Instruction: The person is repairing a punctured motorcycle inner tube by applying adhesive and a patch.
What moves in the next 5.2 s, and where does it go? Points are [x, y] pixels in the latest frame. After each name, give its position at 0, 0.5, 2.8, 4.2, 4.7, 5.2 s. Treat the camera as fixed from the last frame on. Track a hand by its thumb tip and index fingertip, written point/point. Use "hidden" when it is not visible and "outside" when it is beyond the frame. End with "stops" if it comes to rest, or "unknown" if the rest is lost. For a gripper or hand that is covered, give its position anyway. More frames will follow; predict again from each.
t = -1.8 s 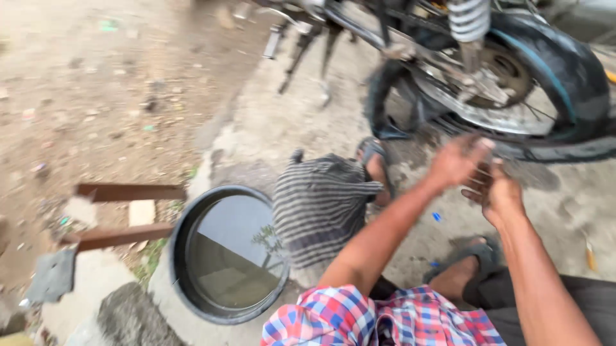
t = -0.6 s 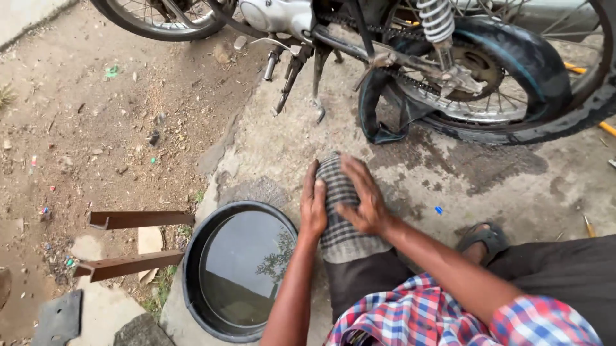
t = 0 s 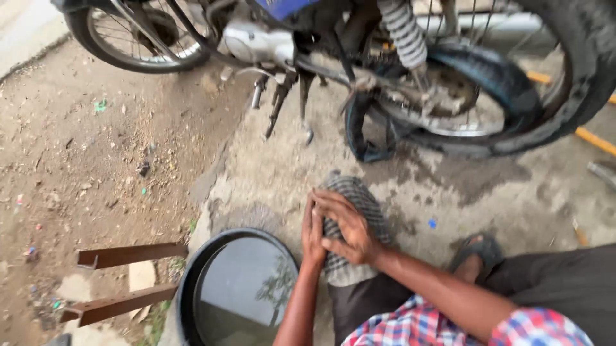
grey striped cloth: [352, 226] [357, 214] hidden hidden hidden hidden
left hand: [317, 205]/[316, 190] [334, 205]/[317, 184] [423, 125]/[416, 119] [475, 105]/[468, 87] [477, 101]/[469, 83] [478, 106]/[467, 92]
right hand: [323, 234]/[319, 193] [387, 216]/[393, 189] [499, 171]/[502, 168] unknown

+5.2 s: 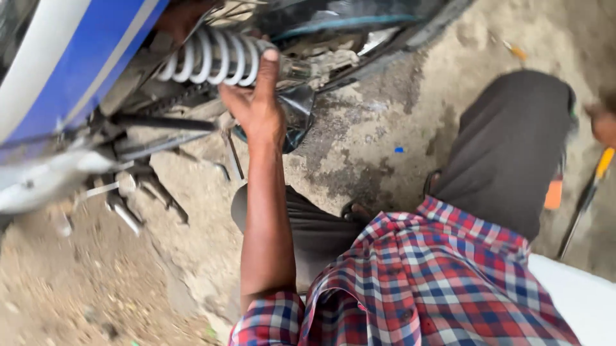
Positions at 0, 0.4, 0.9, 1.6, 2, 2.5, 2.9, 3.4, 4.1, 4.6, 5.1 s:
motorcycle rear wheel with tyre: [356, 48] [410, 72] [407, 53] [357, 76] [357, 76] [353, 75] [359, 69] [355, 72] [372, 67] [371, 65] [366, 64]
left hand: [270, 57]/[245, 42] [268, 82]/[238, 72] [347, 105]/[341, 120] [355, 88]/[348, 100] [353, 90]/[349, 100] [361, 94]/[349, 96] [364, 95]/[350, 97] [364, 93]/[355, 92] [367, 96]/[363, 94] stops
right hand: [573, 83]/[578, 74] [404, 85]/[395, 72] [388, 77]/[386, 70] [393, 82]/[394, 71] [397, 91]/[400, 85] [388, 72]/[386, 68] [385, 48]/[368, 51] [382, 44]/[359, 46] [379, 43]/[361, 49] [382, 41]/[361, 49] [387, 45]/[363, 50]

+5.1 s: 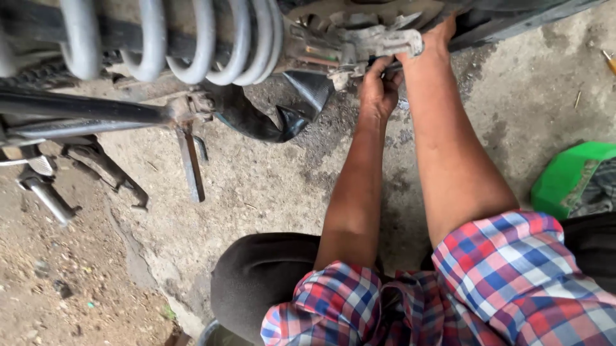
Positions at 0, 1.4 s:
motorcycle rear wheel with tyre: [404, 19] [392, 24]
left hand: [388, 55]/[388, 53] [377, 43]/[379, 39]

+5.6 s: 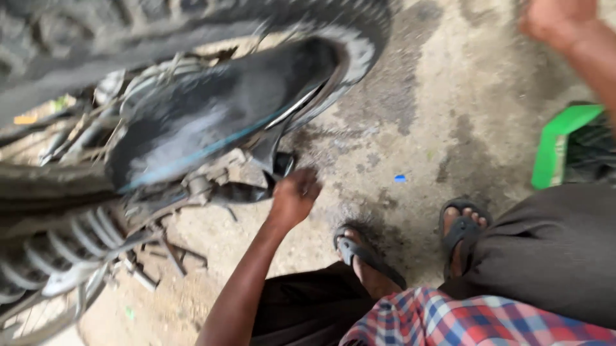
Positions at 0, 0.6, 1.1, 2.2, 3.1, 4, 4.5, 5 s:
left hand: [318, 183]/[314, 170] [338, 101]/[333, 89] [296, 84]/[297, 83] [284, 91]/[283, 81] [308, 93]/[306, 95] [298, 91]/[297, 93] [299, 97]/[294, 94] [302, 102]/[295, 99]
right hand: [510, 6]/[520, 6] [336, 98]/[335, 97] [367, 222]/[350, 191] [371, 178]/[357, 149] [380, 172]/[363, 143] [372, 174]/[357, 145] [375, 169]/[360, 139] [380, 158]/[367, 130]

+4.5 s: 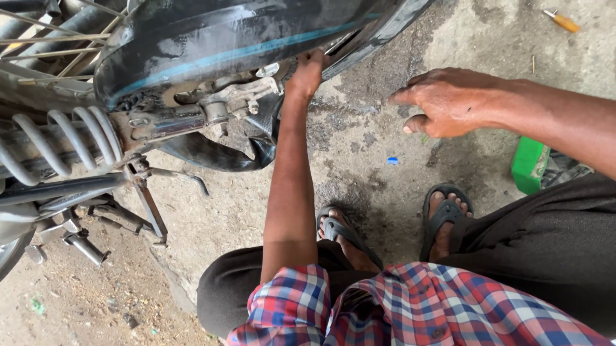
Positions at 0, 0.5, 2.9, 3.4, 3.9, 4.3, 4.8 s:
black inner tube with blue stripe: [239, 159] [239, 159] [250, 157] [270, 142] [265, 157] [209, 122] [273, 125]
motorcycle rear wheel with tyre: [245, 67] [245, 67] hidden hidden [259, 64] [257, 64] [262, 68]
left hand: [323, 52]/[312, 52] [327, 58]/[316, 56] [222, 144]/[225, 144] [229, 143]/[236, 142] [237, 157]/[240, 156] [173, 156]/[182, 156] [254, 114]/[265, 112]

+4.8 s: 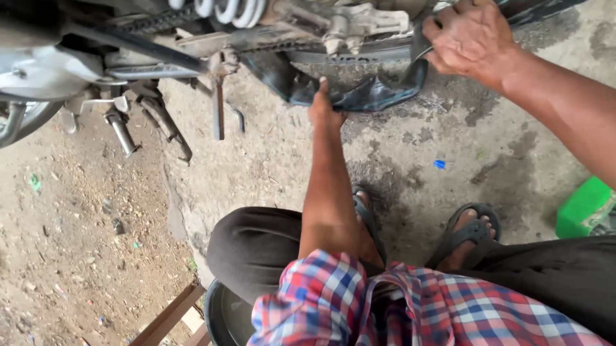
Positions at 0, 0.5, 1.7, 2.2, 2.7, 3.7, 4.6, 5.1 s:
black inner tube with blue stripe: [346, 98] [277, 73] [269, 80] [281, 80] [282, 73] [295, 93] [298, 78] [370, 86]
motorcycle rear wheel with tyre: [385, 34] [393, 35] [404, 38] [409, 38] [400, 33] [425, 37] [412, 33] [468, 30]
left hand: [320, 81]/[329, 83] [240, 86]/[252, 70] [320, 51]/[301, 47] [398, 63]/[388, 40] [407, 75]/[393, 40] [409, 87]/[401, 43] [291, 79]/[274, 87] [337, 75]/[330, 76]
right hand: [431, 58]/[435, 24] [432, 32]/[456, 30] [424, 43]/[459, 48] [420, 35]/[452, 31] [412, 44]/[425, 30] [452, 76]/[446, 42] [457, 50]/[454, 45] unknown

